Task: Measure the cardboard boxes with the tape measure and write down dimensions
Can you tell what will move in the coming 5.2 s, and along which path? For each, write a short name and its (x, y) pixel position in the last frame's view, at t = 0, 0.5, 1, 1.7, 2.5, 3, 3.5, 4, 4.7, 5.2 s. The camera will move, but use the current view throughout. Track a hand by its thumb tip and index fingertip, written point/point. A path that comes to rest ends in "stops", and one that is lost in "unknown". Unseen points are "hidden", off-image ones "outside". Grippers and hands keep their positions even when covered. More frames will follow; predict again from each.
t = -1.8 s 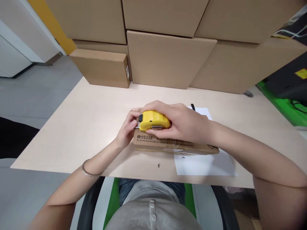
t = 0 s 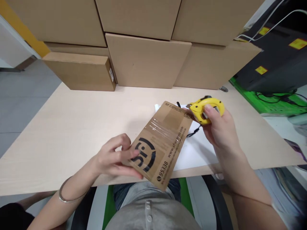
SF Express cardboard box: (160, 145) (161, 137) (162, 143) (161, 139) (162, 138) (157, 147) (153, 144) (151, 145) stops
yellow tape measure: (206, 110) (193, 89) (155, 104) (194, 109) (191, 96) (204, 104) (173, 134) (165, 133) stops
black pen: (179, 105) (179, 105) (179, 105) (179, 105) (179, 105) (179, 105) (179, 105) (182, 111) (196, 108) (194, 108)
left hand: (142, 177)/(141, 156) (131, 133)/(143, 111) (142, 105)/(149, 107) (149, 109)/(151, 108) (141, 167)/(145, 125) unknown
right hand: (201, 103)/(199, 103) (185, 91)/(189, 87) (147, 114)/(148, 102) (182, 117)/(187, 105) (184, 101)/(188, 92) (201, 101)/(199, 101) (169, 129)/(169, 128) (182, 111)/(190, 118) (175, 113)/(182, 114) (174, 114)/(181, 116)

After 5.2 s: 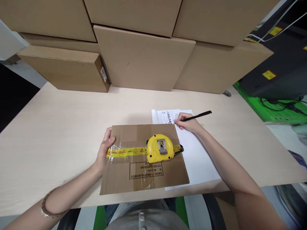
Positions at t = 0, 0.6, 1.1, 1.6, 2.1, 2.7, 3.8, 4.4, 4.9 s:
yellow tape measure: (160, 148) (160, 148) (160, 148) (160, 148) (160, 148) (160, 148) (156, 152) (147, 151) (200, 151)
black pen: (195, 117) (195, 116) (196, 116) (197, 117) (197, 116) (196, 114) (173, 127) stops
left hand: (117, 136)/(116, 134) (116, 136)/(117, 134) (116, 136)/(117, 134) (116, 136)/(118, 133) (116, 135)/(117, 133) (116, 136)/(118, 134) (101, 133)/(125, 132) (114, 149)/(125, 136) (114, 149)/(124, 135)
right hand: (172, 122)/(180, 123) (172, 122)/(181, 123) (174, 122)/(181, 123) (175, 122)/(182, 123) (174, 122)/(182, 123) (174, 121)/(183, 123) (149, 164)/(153, 140) (148, 160)/(138, 145) (197, 160)/(192, 144)

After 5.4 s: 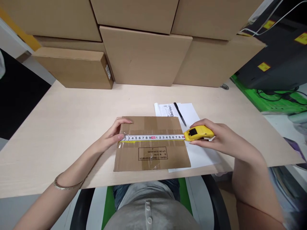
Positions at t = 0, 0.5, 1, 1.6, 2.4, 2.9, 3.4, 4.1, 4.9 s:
SF Express cardboard box: (151, 144) (151, 144) (154, 138) (160, 129) (159, 129) (159, 129) (155, 136) (159, 137) (161, 146)
yellow tape measure: (199, 134) (139, 146) (197, 125) (230, 129) (187, 116) (215, 120) (152, 128) (210, 112) (156, 104)
left hand: (123, 135)/(131, 123) (107, 125)/(131, 123) unknown
right hand: (192, 143)/(191, 133) (142, 144)/(137, 144) (191, 119)/(189, 128) (210, 135)/(217, 116) (179, 126)/(172, 111) (205, 128)/(203, 112) (149, 137)/(148, 124) (204, 105)/(206, 116) (148, 116)/(147, 98)

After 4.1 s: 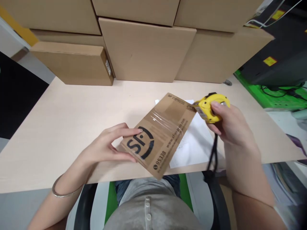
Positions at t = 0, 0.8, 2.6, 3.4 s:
SF Express cardboard box: (161, 134) (163, 142) (164, 137) (151, 134)
yellow tape measure: (213, 107) (158, 100) (189, 98) (175, 126)
left hand: (136, 162)/(144, 131) (134, 90)/(156, 99) (143, 200)/(156, 157) (121, 117)/(121, 120)
right hand: (207, 100)/(208, 112) (150, 111)/(148, 93) (192, 91)/(183, 93) (171, 121)/(173, 122)

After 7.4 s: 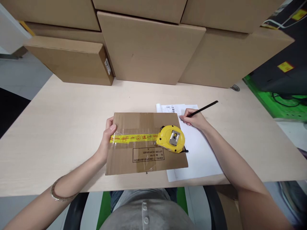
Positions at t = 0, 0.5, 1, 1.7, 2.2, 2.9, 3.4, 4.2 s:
yellow tape measure: (171, 139) (171, 139) (171, 139) (171, 139) (145, 129) (199, 131) (202, 131) (207, 115)
black pen: (201, 109) (202, 109) (201, 108) (180, 118) stops
right hand: (178, 117)/(187, 119) (179, 118)/(187, 119) (178, 117)/(188, 119) (182, 120)/(179, 117) (130, 147)/(136, 123) (188, 142)/(186, 127) (192, 143)/(195, 134) (197, 109)/(193, 118)

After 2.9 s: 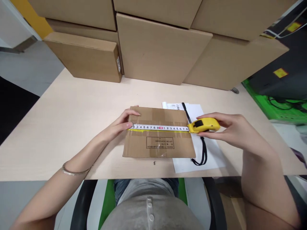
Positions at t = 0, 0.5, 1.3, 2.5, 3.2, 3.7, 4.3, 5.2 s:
SF Express cardboard box: (159, 133) (158, 133) (160, 133) (166, 135) (166, 127) (162, 133) (165, 134) (166, 143)
yellow tape measure: (204, 125) (208, 125) (213, 111) (145, 116) (225, 121) (163, 121) (226, 131) (162, 102)
left hand: (131, 124)/(138, 116) (131, 124)/(136, 115) (121, 109)/(140, 112) (126, 115)/(132, 112) (132, 118)/(134, 112) (115, 114)/(135, 112) (128, 150)/(138, 119) (140, 89)/(158, 101)
right hand: (196, 134)/(194, 121) (199, 134)/(202, 127) (206, 104)/(200, 113) (143, 126)/(130, 112) (215, 130)/(214, 114) (157, 133)/(163, 121) (224, 123)/(221, 134) (153, 115)/(156, 100)

